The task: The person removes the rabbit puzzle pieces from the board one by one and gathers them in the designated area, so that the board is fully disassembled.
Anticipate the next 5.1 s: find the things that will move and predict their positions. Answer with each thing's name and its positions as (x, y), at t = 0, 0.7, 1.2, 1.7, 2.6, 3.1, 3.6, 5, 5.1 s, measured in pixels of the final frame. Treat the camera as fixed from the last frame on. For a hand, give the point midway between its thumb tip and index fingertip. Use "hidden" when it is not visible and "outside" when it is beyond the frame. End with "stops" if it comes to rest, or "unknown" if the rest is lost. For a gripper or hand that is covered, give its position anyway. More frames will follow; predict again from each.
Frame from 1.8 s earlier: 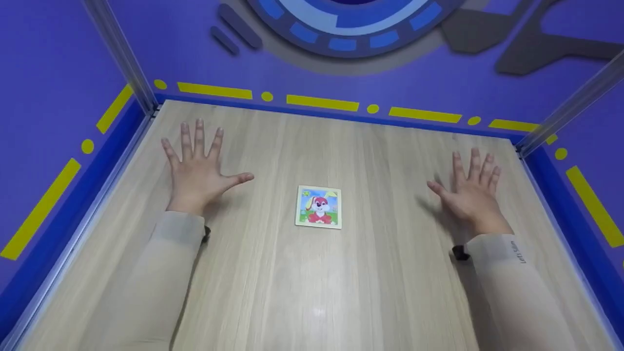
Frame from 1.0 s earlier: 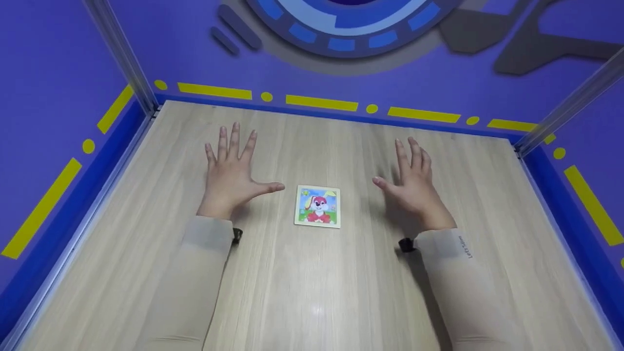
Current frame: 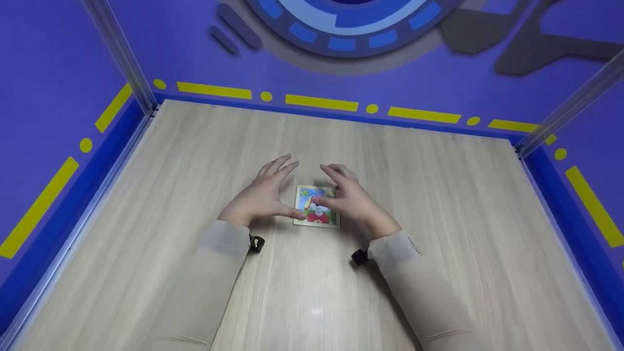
blue puzzle piece with green-yellow motif: (304, 193) (304, 193) (304, 193) (304, 193) (307, 194) (309, 193) (309, 188) (358, 168) (358, 168)
left hand: (305, 193) (306, 209) stops
right hand: (320, 185) (312, 203) (312, 202) (312, 203) (311, 200) (310, 198) (314, 191) (365, 170) (365, 169)

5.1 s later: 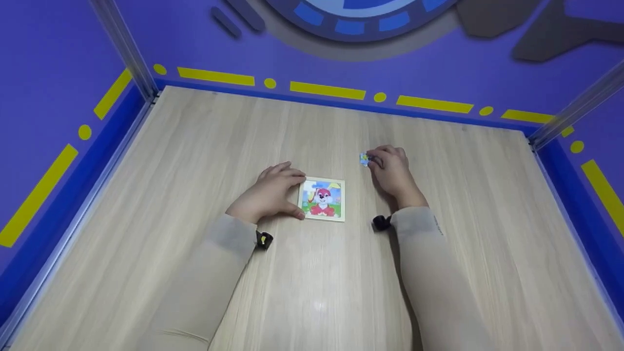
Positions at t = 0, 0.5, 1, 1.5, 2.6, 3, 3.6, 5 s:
blue and red puzzle piece: (323, 186) (323, 186) (323, 186) (323, 186) (323, 185) (326, 176) (340, 166) (388, 160)
right hand: (372, 160) (363, 153) (327, 187) (321, 192) (323, 190) (327, 180) (344, 170) (389, 163)

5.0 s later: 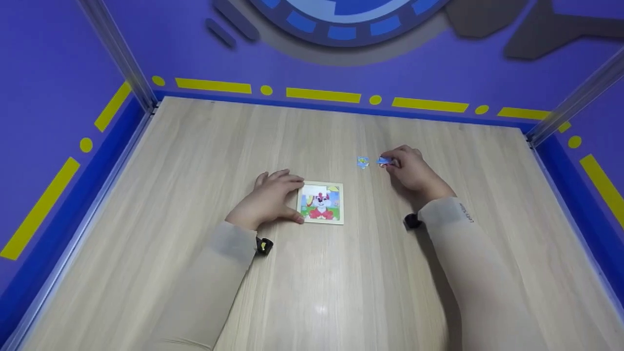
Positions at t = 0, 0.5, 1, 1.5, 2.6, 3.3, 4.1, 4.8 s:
blue puzzle piece with yellow corner: (333, 191) (333, 191) (333, 191) (333, 191) (333, 192) (334, 191) (336, 190) (378, 173)
right hand: (387, 165) (382, 164) (358, 166) (340, 187) (334, 201) (336, 195) (340, 189) (384, 173)

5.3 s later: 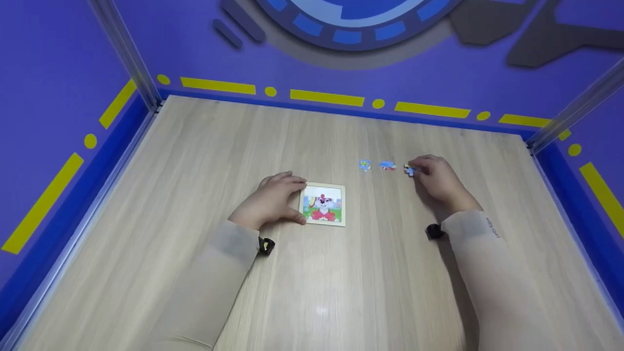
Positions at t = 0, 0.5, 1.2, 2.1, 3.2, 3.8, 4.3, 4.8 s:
puzzle piece with rabbit ear: (310, 203) (310, 203) (310, 203) (310, 203) (310, 202) (310, 201) (312, 201) (324, 194)
right hand: (414, 171) (416, 171) (377, 178) (320, 197) (317, 206) (315, 206) (317, 205) (331, 197)

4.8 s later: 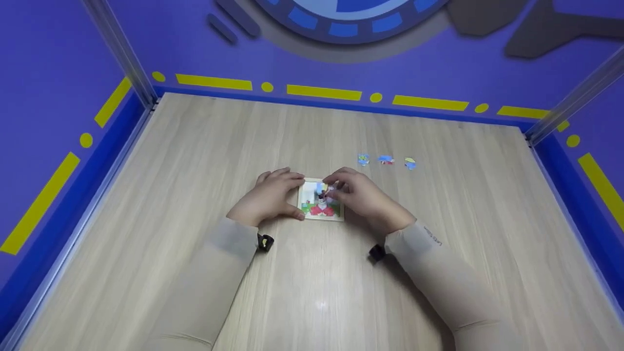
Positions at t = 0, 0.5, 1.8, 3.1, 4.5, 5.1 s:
puzzle piece with rabbit ear: (323, 189) (354, 183) (365, 179) stops
puzzle piece with rabbit face: (321, 200) (321, 200) (321, 200) (321, 200) (322, 195) (333, 189)
right hand: (329, 192) (359, 186) (358, 182) (326, 203) (326, 198) (338, 190)

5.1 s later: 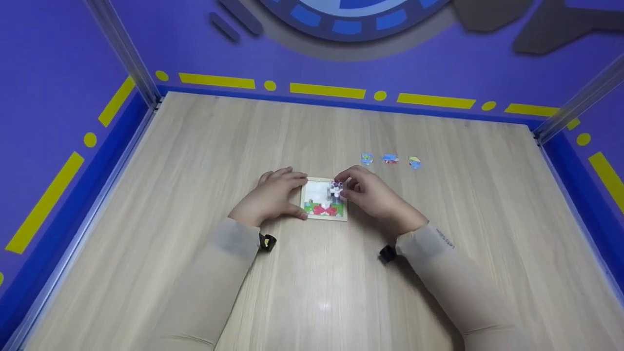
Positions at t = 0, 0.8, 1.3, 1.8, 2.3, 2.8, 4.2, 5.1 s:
puzzle piece with rabbit face: (335, 188) (386, 176) (394, 180) stops
right hand: (341, 190) (393, 180) (399, 184) (397, 183) (371, 180) (343, 188) (336, 203) (338, 200)

